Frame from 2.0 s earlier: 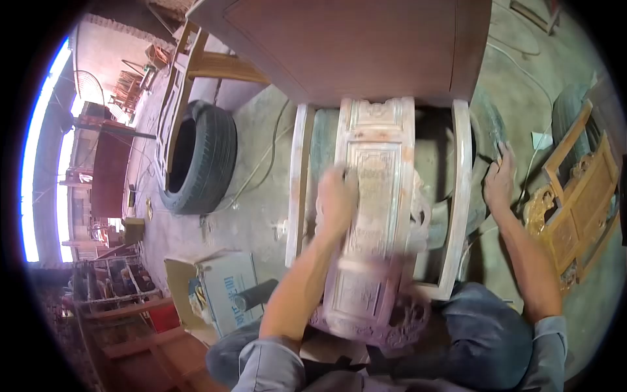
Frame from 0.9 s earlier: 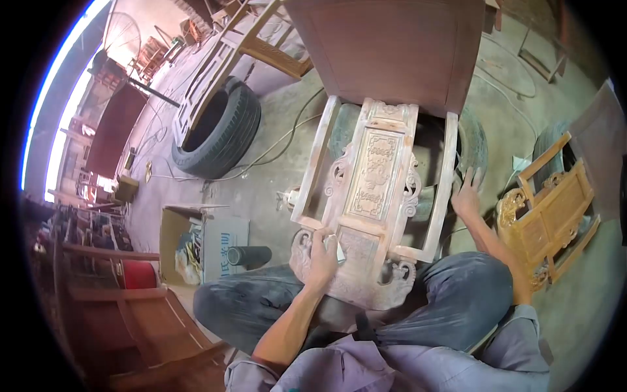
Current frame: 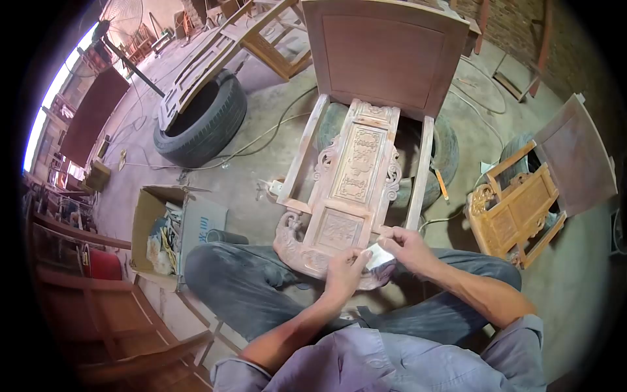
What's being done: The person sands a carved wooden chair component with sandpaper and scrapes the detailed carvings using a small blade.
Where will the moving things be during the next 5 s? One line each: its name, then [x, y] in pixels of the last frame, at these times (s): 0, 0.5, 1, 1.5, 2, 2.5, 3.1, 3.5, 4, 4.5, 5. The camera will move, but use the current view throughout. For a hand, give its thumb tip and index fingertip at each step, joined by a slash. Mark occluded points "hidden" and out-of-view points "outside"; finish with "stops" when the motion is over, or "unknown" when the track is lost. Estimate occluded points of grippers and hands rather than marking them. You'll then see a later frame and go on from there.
small folded piece of sandpaper: [377, 257] [370, 231] [361, 168] [364, 181] [364, 188] [363, 187] [367, 190] [357, 197] [353, 196] [341, 195] [356, 198]
left hand: [369, 255]/[365, 257] [362, 224]/[362, 234] [357, 169]/[359, 175] [308, 162]/[299, 150] [302, 167]/[290, 162] stops
right hand: [381, 242]/[381, 243] [369, 223]/[368, 218] [366, 170]/[364, 167] [376, 180]/[366, 179] [375, 191]/[366, 188] [372, 190]/[366, 190] [374, 192]/[368, 188] [365, 203]/[360, 195] [359, 202]/[354, 195] [346, 200]/[341, 193] [364, 206]/[359, 197]

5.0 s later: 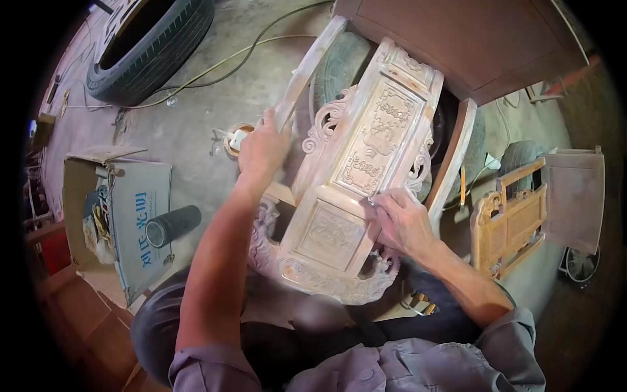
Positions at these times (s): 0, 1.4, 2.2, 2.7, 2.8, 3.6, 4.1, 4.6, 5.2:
small folded piece of sandpaper: [372, 200] [360, 196] [349, 152] [333, 168] [326, 182] [335, 212] [332, 211] [328, 208] [324, 206]
right hand: [382, 214]/[379, 202] [368, 203]/[365, 196] [365, 151]/[352, 151] [346, 170]/[340, 165] [342, 187]/[334, 182] [348, 216]/[339, 208] [350, 223]/[338, 213] [346, 220]/[339, 209] [342, 218]/[332, 206]

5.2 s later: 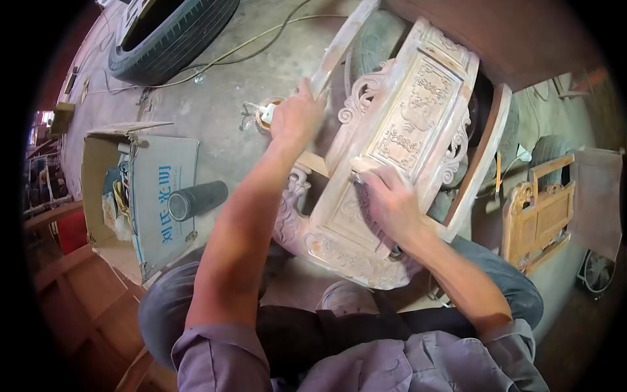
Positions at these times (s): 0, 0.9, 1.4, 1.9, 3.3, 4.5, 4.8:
small folded piece of sandpaper: [358, 177] [390, 227] [382, 242] [384, 248] [368, 252] [340, 241] [359, 236]
left hand: [326, 92]/[301, 88] [315, 126]/[293, 122] stops
right hand: [375, 191]/[366, 177] [405, 227]/[392, 228] [398, 242]/[381, 244] [395, 252]/[384, 245] [377, 259]/[376, 254] [353, 252]/[349, 245] [353, 232]/[356, 227]

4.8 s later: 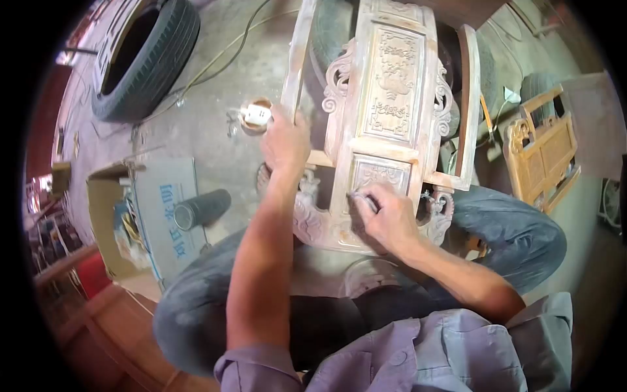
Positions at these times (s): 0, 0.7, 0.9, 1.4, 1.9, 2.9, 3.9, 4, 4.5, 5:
small folded piece of sandpaper: [364, 201] [361, 183] [359, 168] [360, 185] [363, 170] [359, 191] [370, 171] [369, 188] [424, 178] [394, 171]
right hand: [358, 199]/[360, 193] [354, 181]/[358, 181] [355, 167]/[359, 167] [355, 182]/[360, 183] [355, 168]/[360, 170] [353, 193]/[362, 192] [365, 176]/[370, 181] [361, 189]/[367, 193] [420, 177]/[421, 169] [406, 178]/[403, 171]

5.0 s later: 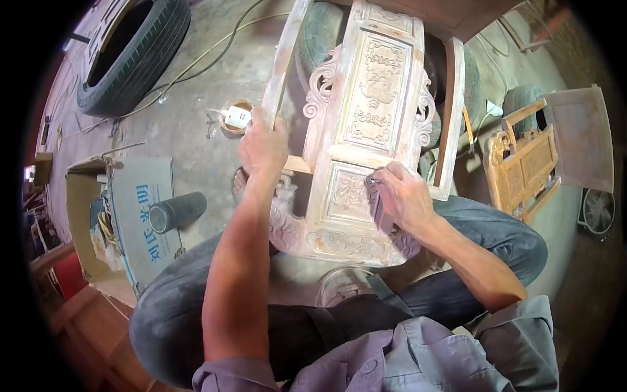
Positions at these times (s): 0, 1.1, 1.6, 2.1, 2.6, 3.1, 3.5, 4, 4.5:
small folded piece of sandpaper: [373, 179] [352, 173] [395, 195] [385, 193] [388, 182] [392, 192] [389, 195] [389, 179] [423, 111]
left hand: [279, 117]/[258, 113] [279, 119]/[259, 114] [280, 118]/[261, 116] [279, 117]/[259, 113] [280, 117]/[260, 114] [280, 116]/[260, 113] [281, 116]/[262, 115] [283, 115]/[261, 114] [422, 109]/[415, 110]
right hand: [385, 187]/[381, 180] [361, 182]/[355, 175] [392, 194]/[397, 192] [384, 198]/[392, 195] [385, 187]/[394, 185] [387, 192]/[395, 195] [386, 196]/[394, 194] [386, 180]/[393, 179] [429, 123]/[433, 113]

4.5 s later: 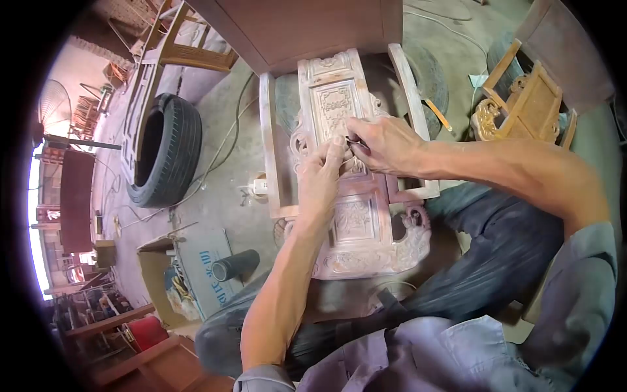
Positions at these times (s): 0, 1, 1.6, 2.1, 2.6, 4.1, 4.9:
small folded piece of sandpaper: [348, 141] [349, 196] [362, 194] [359, 195] [354, 176] [372, 176] [347, 201]
left hand: [338, 144]/[345, 143] [345, 206]/[347, 193] [359, 204]/[363, 191] [354, 206]/[360, 193] [347, 182]/[351, 172] [364, 182]/[370, 170] [342, 210]/[348, 199]
right hand: [357, 147]/[359, 137] [420, 89]/[415, 75] [419, 92]/[414, 81] stops

